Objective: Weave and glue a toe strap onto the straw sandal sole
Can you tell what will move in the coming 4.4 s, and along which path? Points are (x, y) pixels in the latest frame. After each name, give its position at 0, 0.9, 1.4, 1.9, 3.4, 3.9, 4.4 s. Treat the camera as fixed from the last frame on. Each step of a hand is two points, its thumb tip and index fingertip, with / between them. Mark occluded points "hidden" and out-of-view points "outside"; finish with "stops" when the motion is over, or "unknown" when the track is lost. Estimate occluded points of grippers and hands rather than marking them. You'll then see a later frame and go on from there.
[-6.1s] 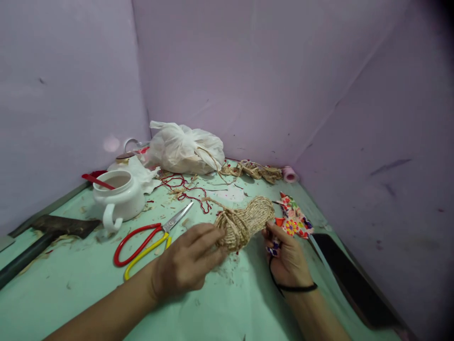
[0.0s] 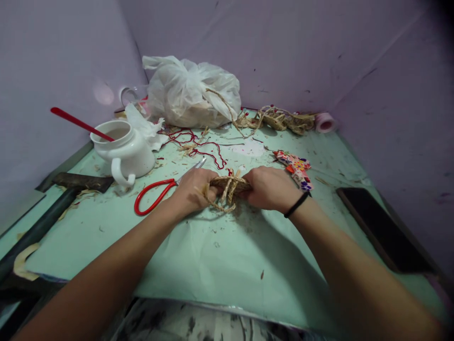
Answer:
left hand: (213, 190)/(214, 193) (216, 192)/(216, 194) (209, 195)/(217, 195) (213, 193)/(217, 191) (212, 197)/(214, 194) (218, 193)/(220, 184) (212, 194)/(215, 196)
right hand: (246, 193)/(248, 190) (237, 190)/(241, 190) (238, 194)/(238, 196) unknown

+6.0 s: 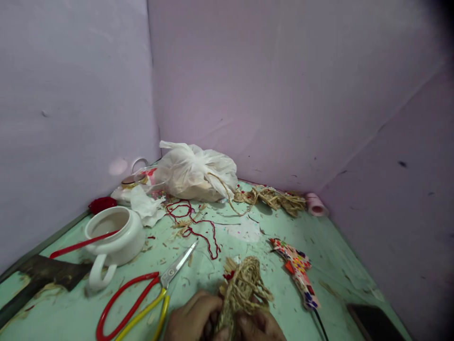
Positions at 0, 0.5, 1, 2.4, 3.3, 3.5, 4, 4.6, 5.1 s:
woven straw sandal: (239, 305) (239, 301) (239, 307) (248, 325) (243, 315) (242, 307) (233, 321) (240, 329) (237, 327)

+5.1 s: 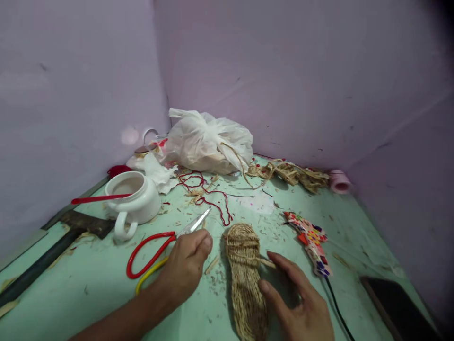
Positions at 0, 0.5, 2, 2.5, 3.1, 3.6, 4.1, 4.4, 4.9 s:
woven straw sandal: (245, 280) hidden (239, 253) (263, 239) (272, 243) (264, 240) (245, 235) (242, 236) (240, 239)
red and yellow scissors: (165, 249) (165, 249) (165, 249) (168, 250) (167, 243) (223, 295) stops
left hand: (212, 236)/(200, 256) (214, 240)/(217, 246) (220, 242)/(219, 238) (181, 242)/(178, 236) (162, 252)/(177, 239) (232, 283)/(223, 274) (230, 240)/(233, 242) (228, 240)/(228, 244) (227, 241)/(227, 244)

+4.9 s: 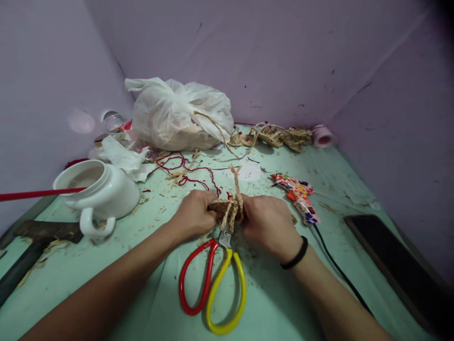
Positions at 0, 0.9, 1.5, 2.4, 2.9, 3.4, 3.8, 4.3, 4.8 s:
woven straw sandal: (229, 210) (241, 214) (256, 202) (228, 233) (298, 230) (296, 235) (256, 273) (269, 227) (304, 209)
red and yellow scissors: (219, 264) (219, 264) (219, 264) (219, 264) (225, 245) (157, 198) (167, 217) (179, 227) (199, 238)
left hand: (217, 215)/(217, 218) (223, 215)/(228, 219) (226, 206)/(231, 196) (228, 223)/(226, 229) (209, 274)/(220, 243) (168, 207)/(166, 181) (203, 239)/(191, 200) (211, 223)/(195, 204) (203, 235)/(213, 205)
right hand: (245, 217)/(240, 212) (260, 222)/(250, 219) (257, 213)/(252, 204) (263, 224)/(243, 219) (290, 215)/(269, 207) (274, 221)/(251, 231) (243, 240)/(218, 288) (249, 249)/(241, 227) (293, 211)/(290, 211)

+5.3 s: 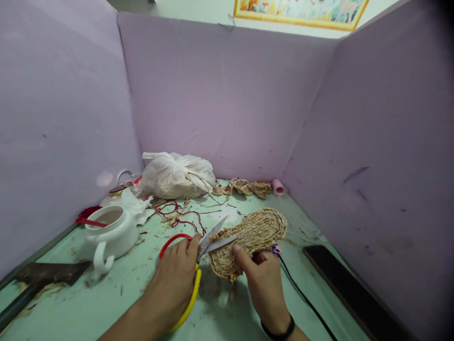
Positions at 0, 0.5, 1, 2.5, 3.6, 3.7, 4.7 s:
woven straw sandal: (248, 241) (248, 242) (243, 247) (263, 254) (243, 251) (243, 253) (247, 245)
red and yellow scissors: (192, 265) (192, 269) (193, 268) (157, 244) (157, 244) (157, 244) (160, 247)
left hand: (186, 266)/(199, 239) (182, 269)/(198, 245) (184, 270)/(198, 241) (191, 237)/(191, 245) (188, 243)/(197, 239) (191, 248)/(202, 249) (176, 231)/(169, 240)
right hand: (234, 244)/(237, 256) (236, 244)/(235, 248) (229, 252)/(228, 257) (233, 251)/(234, 248) (223, 262)/(223, 249) (221, 264)/(223, 250) (228, 254)/(227, 246)

